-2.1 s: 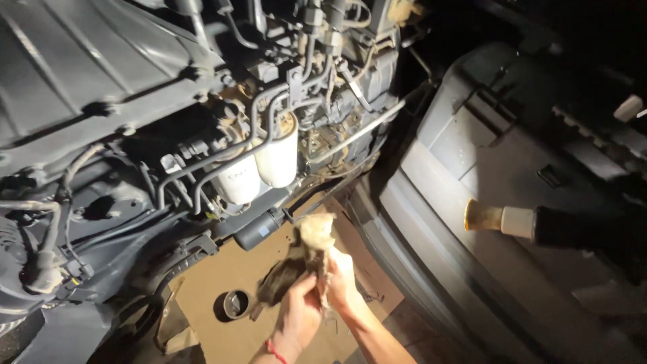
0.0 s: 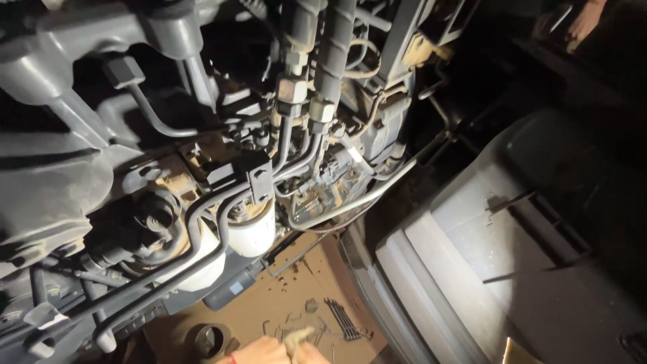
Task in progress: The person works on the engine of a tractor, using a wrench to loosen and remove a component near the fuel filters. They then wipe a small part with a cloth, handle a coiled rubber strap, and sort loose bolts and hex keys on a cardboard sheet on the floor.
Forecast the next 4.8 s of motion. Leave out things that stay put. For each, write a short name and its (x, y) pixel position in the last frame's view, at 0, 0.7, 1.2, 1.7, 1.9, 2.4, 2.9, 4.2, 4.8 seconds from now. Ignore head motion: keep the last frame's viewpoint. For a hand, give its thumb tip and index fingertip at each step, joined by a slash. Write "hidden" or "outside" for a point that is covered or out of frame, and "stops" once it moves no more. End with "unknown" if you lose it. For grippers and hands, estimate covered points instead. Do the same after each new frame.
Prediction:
beige cloth rag: (297, 342) (314, 342) (311, 330) (296, 307) (299, 303) (298, 280) (304, 287) (274, 315) (269, 313)
small black O-ring: hidden hidden hidden (279, 290) (275, 290) (293, 298) (300, 301) (291, 294) (295, 280)
left hand: (283, 363)/(275, 363) (291, 346)/(295, 334) (296, 319)/(288, 304) (296, 294)/(288, 295) (294, 290)/(289, 295) (292, 286)/(293, 293) (293, 285)/(293, 289) (285, 293)/(285, 291) (287, 283)/(286, 286)

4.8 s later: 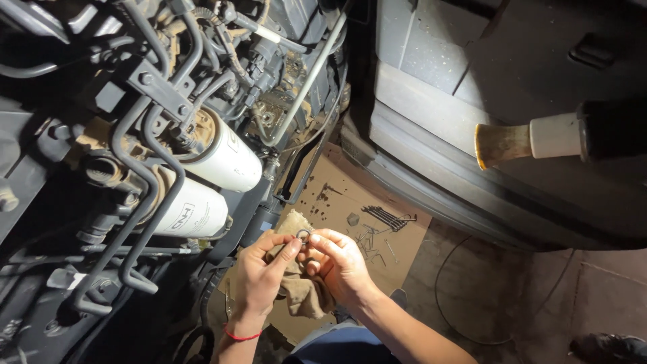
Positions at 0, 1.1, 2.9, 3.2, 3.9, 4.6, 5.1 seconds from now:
beige cloth rag: (297, 278) (282, 277) hidden hidden (331, 288) (335, 282) (337, 282)
bundle of black rubber rings on a wire: hidden hidden outside hidden (381, 240) (376, 241) (374, 239)
small black O-ring: (303, 236) (288, 243) hidden hidden hidden hidden (341, 222)
left hand: (297, 244)/(300, 244) (279, 246)/(283, 246) unknown
right hand: (316, 237)/(310, 239) (300, 240)/(292, 247) outside unknown

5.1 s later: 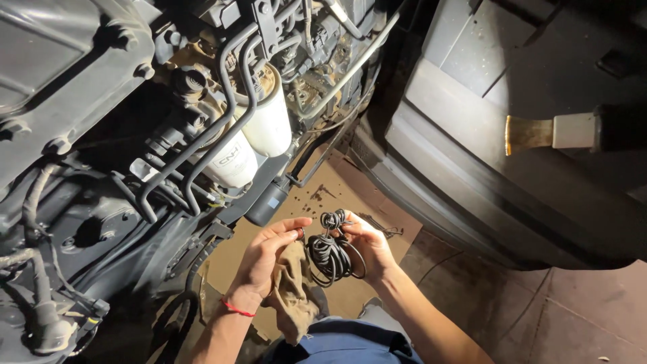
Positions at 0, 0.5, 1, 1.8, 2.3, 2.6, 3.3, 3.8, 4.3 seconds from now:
beige cloth rag: (291, 293) (285, 302) (275, 308) (270, 311) (268, 308) (265, 313) (247, 320) (263, 326) (255, 350)
bundle of black rubber rings on a wire: (332, 251) (322, 254) (312, 257) (296, 263) (292, 263) (296, 270) (289, 277) (299, 287) (307, 318)
left hand: (294, 235)/(307, 224) (292, 244)/(301, 229) (295, 246)/(295, 242) (271, 243)/(278, 241) (273, 244)/(279, 247) (282, 254)/(281, 261) (284, 270)/(278, 267) (289, 264)/(284, 262) (289, 291)/(281, 293)
right hand: (345, 226)/(339, 222) (337, 232)/(327, 225) (323, 236)/(318, 229) (317, 249)/(314, 233) (316, 256)/(312, 236) (315, 263)/(310, 240) (300, 273)/(294, 249) (309, 269)/(299, 263) (305, 272)/(298, 291)

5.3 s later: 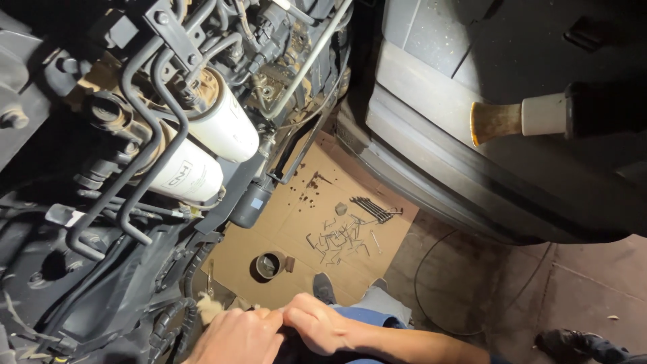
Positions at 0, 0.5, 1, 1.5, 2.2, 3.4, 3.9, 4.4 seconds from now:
beige cloth rag: (210, 308) (229, 265) (266, 277) (266, 305) (295, 321) (257, 332) stops
bundle of black rubber rings on a wire: (308, 304) (312, 303) (372, 260) (391, 260) (390, 276) (296, 274) (291, 263) (291, 249)
left hand: (278, 342)/(275, 322) (280, 291)/(277, 290) (252, 275)/(262, 254) (253, 290)/(251, 280) (303, 269)/(303, 268) (284, 251)/(284, 241) (266, 243)/(279, 240) (266, 233)/(275, 226)
right hand: (288, 331)/(286, 324) (307, 276)/(301, 298) (371, 225)/(349, 249) (391, 218)/(371, 243) (392, 241)/(376, 258) (320, 233)/(291, 246) (315, 243)/(305, 232) (285, 272)/(292, 222)

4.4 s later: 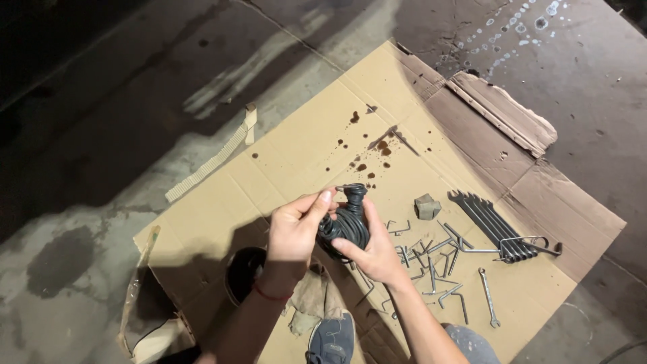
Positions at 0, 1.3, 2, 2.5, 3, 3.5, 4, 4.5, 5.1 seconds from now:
bundle of black rubber rings on a wire: (345, 222) (339, 227) (327, 242) (328, 239) (343, 255) (335, 249) (327, 302) (330, 288) (326, 288)
left hand: (324, 195)/(334, 191) (309, 204)/(322, 202) (314, 215)/(303, 217) (324, 230)/(307, 228) (320, 224)/(308, 230) (317, 229)/(301, 234) (316, 280)/(304, 285) (319, 275)/(306, 279) (331, 283)/(311, 278)
right hand: (331, 248)/(351, 194) (366, 232)/(346, 204) (339, 248)/(344, 217) (340, 250)/(351, 222) (330, 249)/(344, 228) (339, 255)/(352, 235) (330, 300)/(338, 284) (329, 284)/(337, 267) (341, 286)/(344, 280)

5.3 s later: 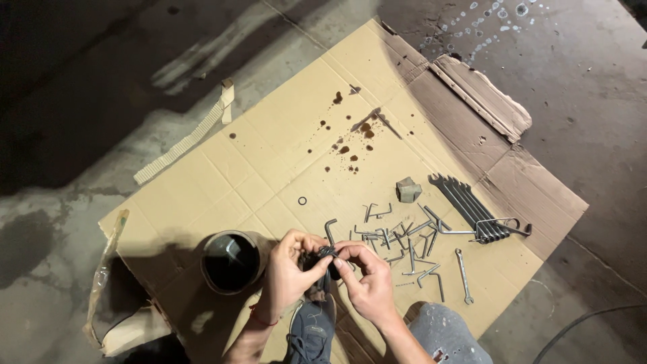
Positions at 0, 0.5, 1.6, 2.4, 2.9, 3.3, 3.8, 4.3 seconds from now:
bundle of black rubber rings on a wire: (321, 267) (327, 275) (343, 282) (343, 278) (342, 282) (344, 283) (346, 286) (370, 311)
few small black O-rings: hidden hidden hidden hidden hidden hidden (329, 238) (295, 217)
left hand: (329, 258)/(312, 248) (326, 261)/(324, 238) (340, 267)/(342, 254) (341, 259)/(341, 250) (336, 258)/(341, 250) (338, 258)/(344, 251) (325, 237)/(329, 230) (296, 215)/(295, 209)
right hand: (337, 261)/(340, 258) (339, 263)/(341, 262) (345, 261)/(346, 266) (350, 258)/(354, 262) (351, 259)/(355, 264) (355, 257)/(357, 261) (361, 252)/(359, 257) (379, 277)/(382, 286)

